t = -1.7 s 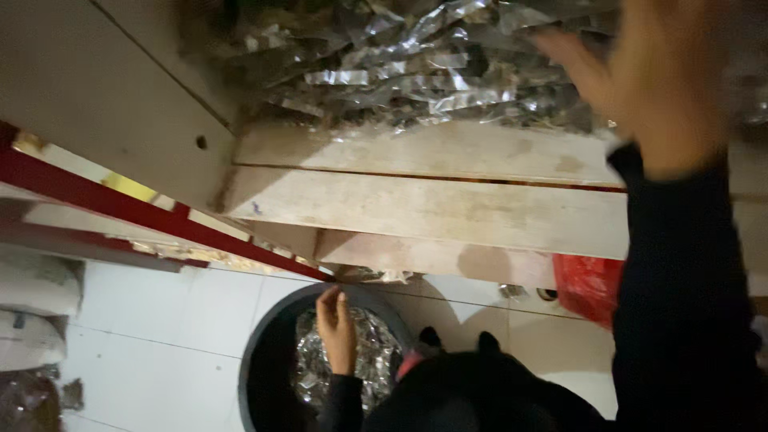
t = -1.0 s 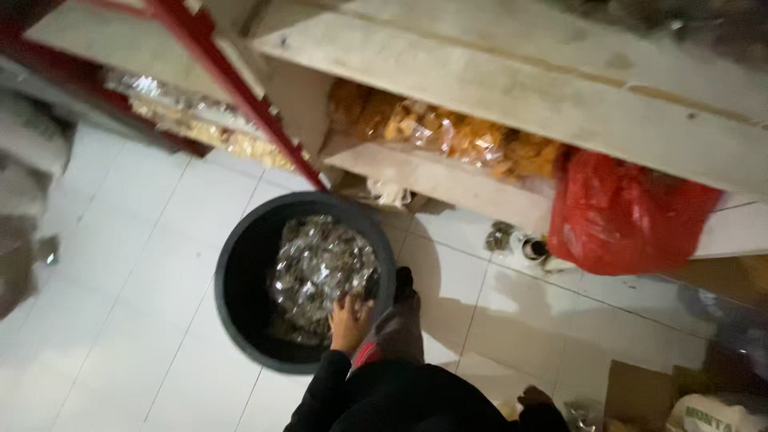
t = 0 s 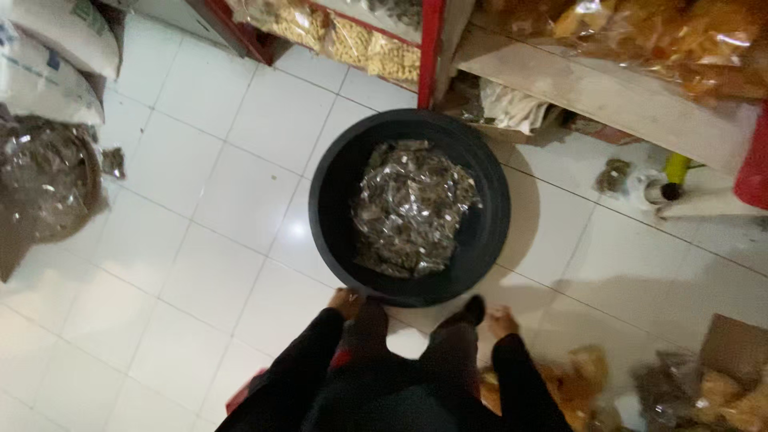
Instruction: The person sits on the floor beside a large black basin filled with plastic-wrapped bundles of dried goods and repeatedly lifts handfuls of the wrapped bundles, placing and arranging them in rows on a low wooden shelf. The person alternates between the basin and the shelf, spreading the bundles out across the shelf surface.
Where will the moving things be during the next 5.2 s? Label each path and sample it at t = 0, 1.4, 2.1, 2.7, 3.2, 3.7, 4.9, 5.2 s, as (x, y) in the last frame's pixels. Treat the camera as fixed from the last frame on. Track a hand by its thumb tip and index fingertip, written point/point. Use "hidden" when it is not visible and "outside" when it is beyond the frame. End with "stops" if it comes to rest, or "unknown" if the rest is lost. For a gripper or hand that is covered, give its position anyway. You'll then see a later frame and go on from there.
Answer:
stack of clear plastic packets of dried goods: hidden (382, 206) (383, 186) (402, 200) (411, 186) (419, 201) (380, 196) (380, 193)
left hand: (370, 295)/(360, 289) (382, 211)/(364, 203) (385, 202)/(379, 186) (399, 203)/(402, 199) (413, 189)/(399, 176) (412, 204)/(408, 203) (368, 195)/(377, 191) (373, 197)/(380, 194)
right hand: (481, 305)/(491, 298) (436, 220)/(448, 197) (402, 267)/(401, 247) (450, 195)/(466, 172) (433, 198)/(456, 185) (448, 219)/(452, 199) (383, 188)/(402, 181) (413, 159)/(410, 139)

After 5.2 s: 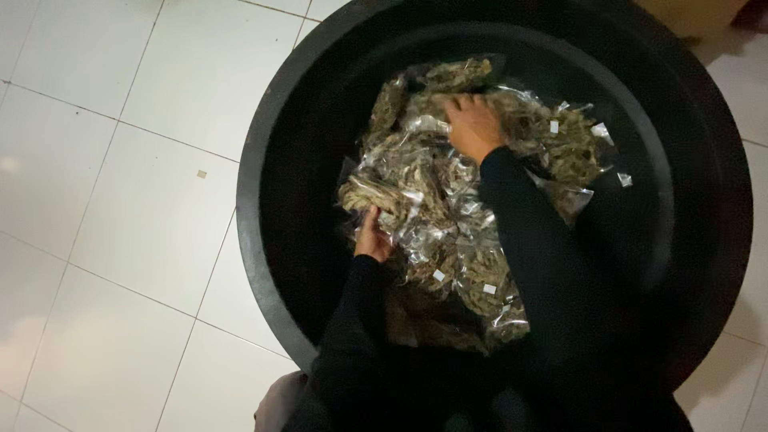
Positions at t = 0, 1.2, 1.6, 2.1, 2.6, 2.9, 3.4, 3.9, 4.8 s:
stack of clear plastic packets of dried goods: (386, 192) (398, 194) (404, 191) (407, 193) (408, 196) (404, 191) (419, 183) (429, 161) (471, 139)
left hand: (374, 200)/(385, 194) (396, 206)/(398, 208) (376, 198)/(375, 193) (381, 194)/(367, 184) (387, 190)/(385, 180) (392, 186)/(378, 178) (403, 192)/(400, 190) (402, 173)/(407, 169) (439, 182)/(429, 158)
right hand: (441, 121)/(433, 82) (497, 144)/(527, 113) (403, 208)/(431, 182) (480, 183)/(514, 170) (453, 218)/(483, 168) (473, 188)/(495, 128) (446, 185)/(474, 147) (442, 171)/(481, 131) (539, 149)/(531, 162)

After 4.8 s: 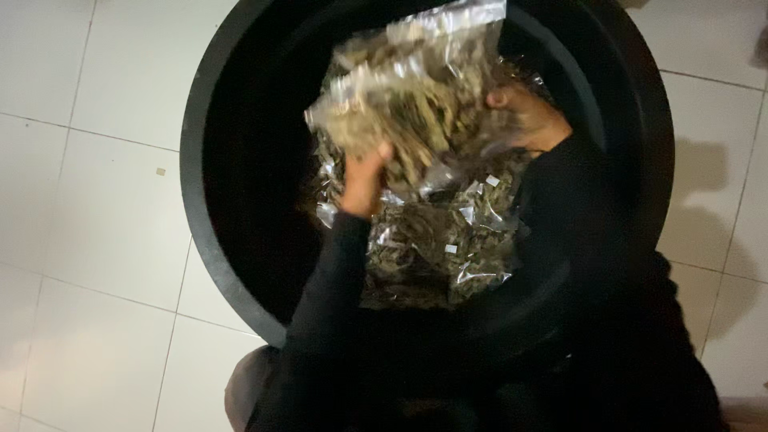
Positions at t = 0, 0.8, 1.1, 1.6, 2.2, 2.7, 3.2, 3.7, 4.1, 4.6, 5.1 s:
stack of clear plastic packets of dried goods: (414, 102) (395, 186) (390, 173) (382, 171) (519, 163) hidden hidden hidden hidden hidden hidden
left hand: (386, 147)/(379, 127) (353, 203)/(362, 197) (358, 175)/(367, 176) (332, 164)/(338, 171) (381, 153)/(410, 146) unknown
right hand: (480, 104)/(477, 120) (410, 160)/(403, 158) (408, 149)/(404, 146) (408, 145)/(393, 151) outside/(677, 116) unknown

